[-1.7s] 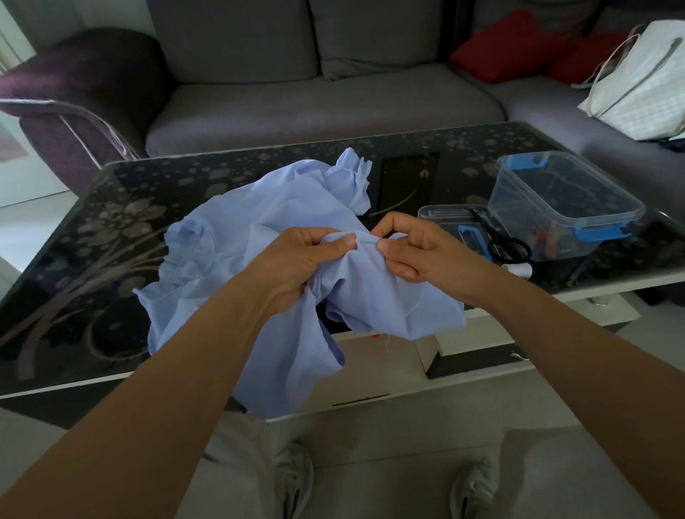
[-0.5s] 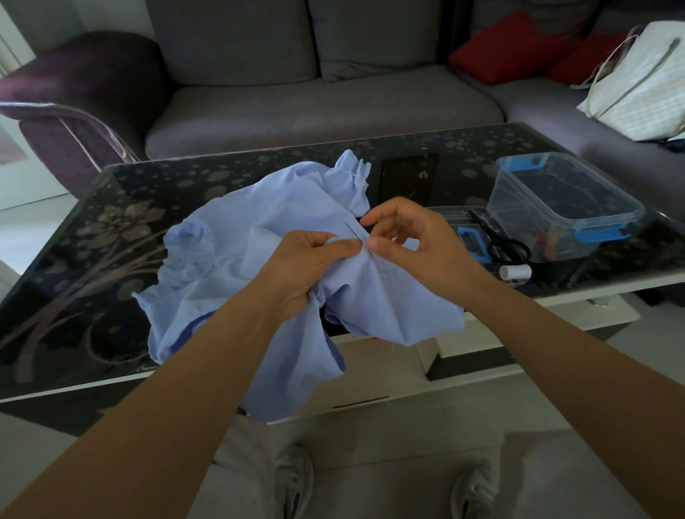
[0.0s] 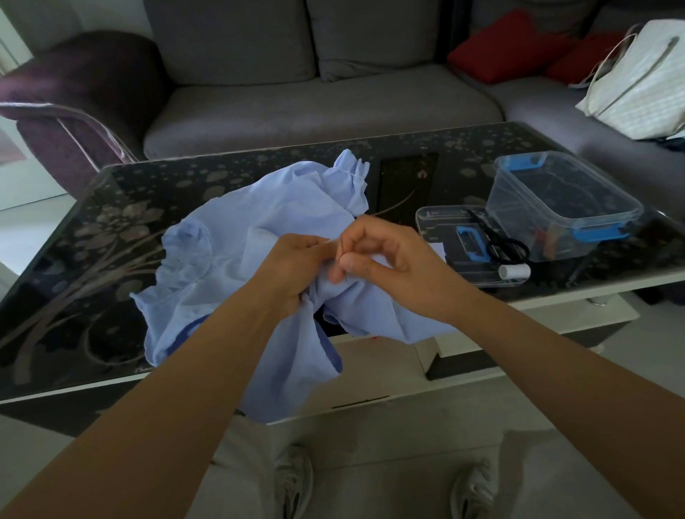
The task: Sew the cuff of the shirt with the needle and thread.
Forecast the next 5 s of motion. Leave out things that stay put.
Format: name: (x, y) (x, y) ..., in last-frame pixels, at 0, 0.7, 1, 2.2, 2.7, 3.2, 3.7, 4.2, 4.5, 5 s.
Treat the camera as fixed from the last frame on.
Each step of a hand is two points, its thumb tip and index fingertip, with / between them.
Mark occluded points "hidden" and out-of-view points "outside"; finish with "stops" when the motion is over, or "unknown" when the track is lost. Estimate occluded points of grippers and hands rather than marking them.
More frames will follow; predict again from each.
sewing needle with white thread: (341, 247) (363, 249) (360, 268) (347, 299) (385, 224) (388, 233) (395, 237) (392, 245) (394, 242) (371, 241)
left hand: (330, 250)/(331, 265) (338, 234)/(341, 236) (338, 233)/(339, 239) (339, 230)/(328, 229) (356, 240)/(356, 237) (316, 273)/(324, 256) (298, 219)/(309, 231) (351, 238)/(347, 243) (348, 230)/(348, 239) (341, 224)/(349, 230)
right hand: (340, 260)/(341, 265) (347, 252)/(361, 254) (344, 277)/(347, 278) (339, 305)/(339, 306) (371, 235)/(356, 223) (373, 240)/(392, 254) (370, 243)/(388, 255) (370, 252)/(381, 259) (373, 250)/(378, 253) (382, 243)/(367, 242)

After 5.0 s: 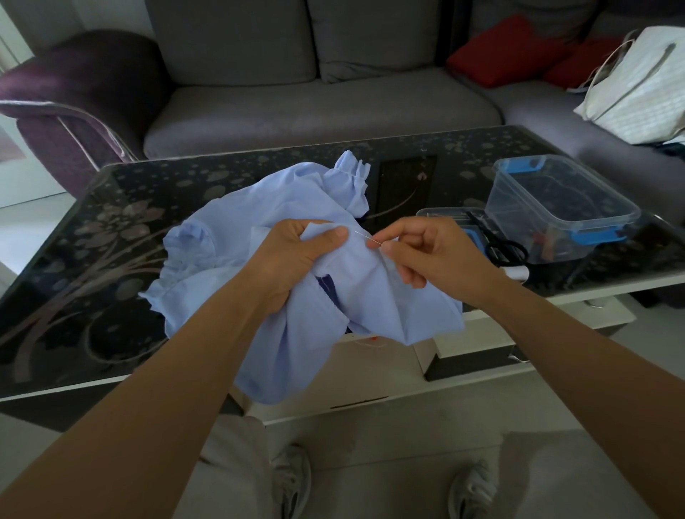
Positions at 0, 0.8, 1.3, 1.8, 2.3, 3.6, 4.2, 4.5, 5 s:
sewing needle with white thread: (372, 242) (374, 246) (374, 248) (377, 244) (371, 245) (364, 244) (361, 236) (353, 253) (375, 265)
left hand: (343, 225)/(351, 231) (343, 227)/(350, 234) (348, 232)/(352, 241) (343, 229)/(346, 237) (343, 231)/(346, 236) (364, 247)/(364, 250) (365, 235)/(353, 235) (345, 239)/(341, 250) (333, 221)/(325, 225)
right hand: (383, 243)/(369, 242) (390, 246)/(367, 244) (387, 257)/(375, 259) (384, 247)/(372, 252) (384, 245)/(366, 248) (371, 243)/(367, 245) (364, 237)/(365, 239) (355, 246)/(355, 252) (374, 274)/(375, 284)

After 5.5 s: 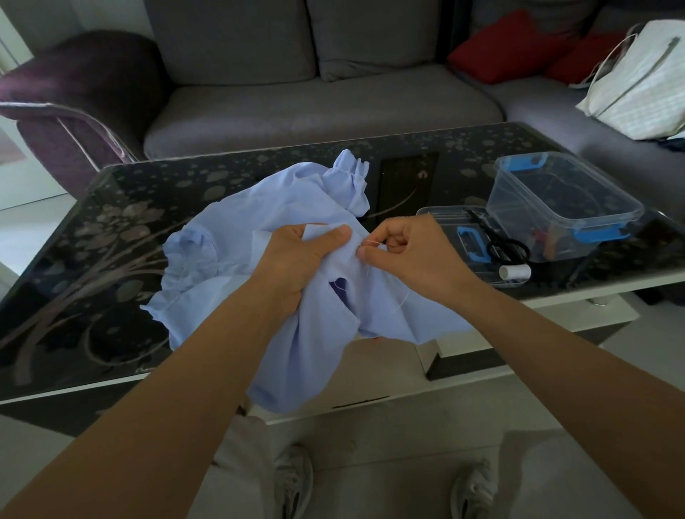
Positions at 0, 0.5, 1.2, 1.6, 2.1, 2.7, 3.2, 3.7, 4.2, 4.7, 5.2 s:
sewing needle with white thread: (369, 245) (388, 262) (363, 267) (363, 317) (378, 228) (373, 236) (374, 240) (374, 250) (371, 243) stops
left hand: (341, 225)/(340, 235) (339, 222)/(331, 224) (343, 225)/(342, 236) (340, 220)/(336, 230) (345, 221)/(335, 224) (346, 219)/(338, 220) (347, 227)/(336, 224) (353, 236)/(338, 233) (350, 229)/(342, 237) (353, 232)/(356, 238) (363, 241)/(365, 246)
right hand: (358, 249)/(361, 251) (379, 268)/(378, 269) (354, 275)/(357, 278) (362, 319)/(365, 321) (384, 234)/(370, 228) (385, 232)/(366, 232) (386, 236)/(370, 237) (383, 252)/(377, 257) (384, 242)/(375, 247) (386, 240)/(374, 247) (373, 243)/(377, 256)

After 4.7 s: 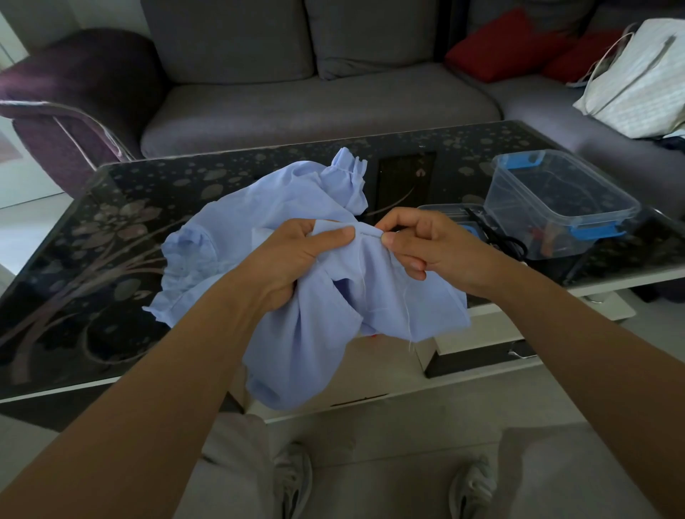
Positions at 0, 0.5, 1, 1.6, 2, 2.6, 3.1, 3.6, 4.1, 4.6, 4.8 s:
sewing needle with white thread: (369, 235) (366, 239) (352, 230) (344, 246) (369, 314) (369, 241) (373, 269) (367, 237) (372, 252) (377, 234) (380, 228)
left hand: (351, 229)/(354, 235) (361, 239)/(363, 243) (368, 227)/(357, 236) (341, 227)/(335, 242) (328, 213)/(327, 229) (343, 214)/(333, 226) (334, 215)/(328, 225) (347, 213)/(333, 224) (346, 218)/(341, 230) (350, 231)/(346, 243) (345, 228)/(336, 239)
right hand: (383, 237)/(372, 244) (371, 241)/(374, 253) (375, 235)/(369, 221) (347, 255)/(347, 257) (372, 319)/(370, 331) (356, 244)/(360, 249) (369, 271)/(364, 278) (355, 240)/(360, 246) (369, 262)/(361, 257) (370, 240)/(368, 245) (373, 238)/(377, 245)

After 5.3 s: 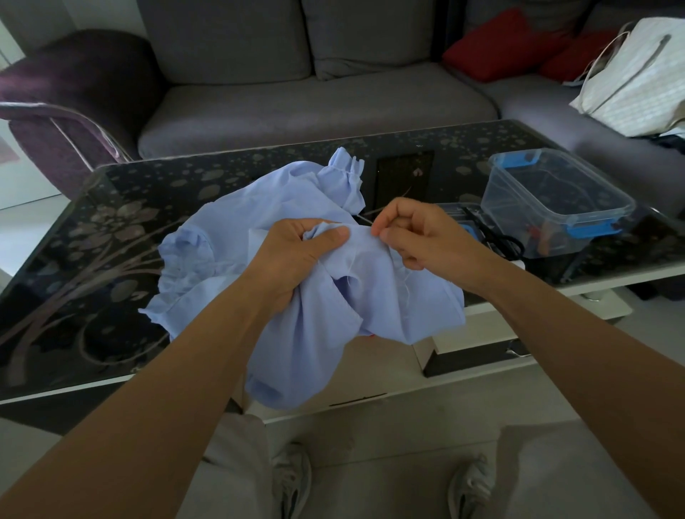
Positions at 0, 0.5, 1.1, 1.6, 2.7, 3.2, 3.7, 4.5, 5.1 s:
sewing needle with white thread: (366, 220) (369, 235) (370, 237) (374, 241) (372, 239) (365, 235) (362, 236) (349, 250) (366, 250)
left hand: (342, 226)/(337, 239) (340, 223)/(346, 230) (340, 222)/(344, 229) (344, 225)/(351, 231) (353, 237)/(359, 246) (353, 234)/(356, 243) (359, 235)/(360, 245) (343, 242)/(329, 262) (337, 221)/(334, 233)
right hand: (381, 233)/(373, 236) (386, 234)/(364, 226) (388, 239)/(363, 232) (385, 249)/(358, 242) (383, 242)/(369, 246) (371, 236)/(366, 242) (376, 238)/(363, 232) (352, 249)/(349, 253) (363, 274)/(363, 272)

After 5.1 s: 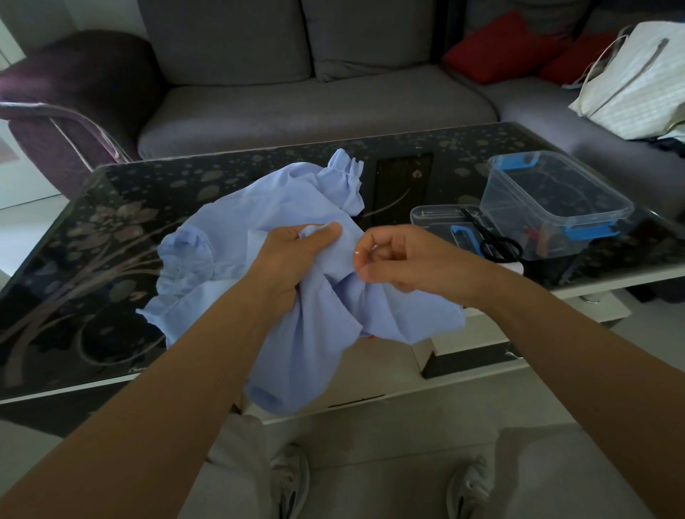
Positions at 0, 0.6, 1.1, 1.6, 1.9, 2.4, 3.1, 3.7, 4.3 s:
sewing needle with white thread: (365, 250) (370, 241) (376, 334) (364, 246) (357, 286) (365, 229) (369, 239) (368, 250) (371, 240)
left hand: (336, 222)/(333, 234) (347, 229)/(346, 232) (337, 225)/(334, 225) (346, 231)/(350, 237) (343, 229)/(345, 234) (344, 229)/(346, 231) (350, 231)/(345, 230) (353, 238)/(337, 244) (347, 228)/(350, 235)
right hand: (362, 275)/(362, 273) (362, 247)/(368, 250) (373, 319)/(372, 317) (353, 251)/(364, 259) (350, 295)/(357, 300) (380, 231)/(366, 233) (381, 236)/(362, 234) (371, 249)/(371, 257) (381, 239)/(368, 246)

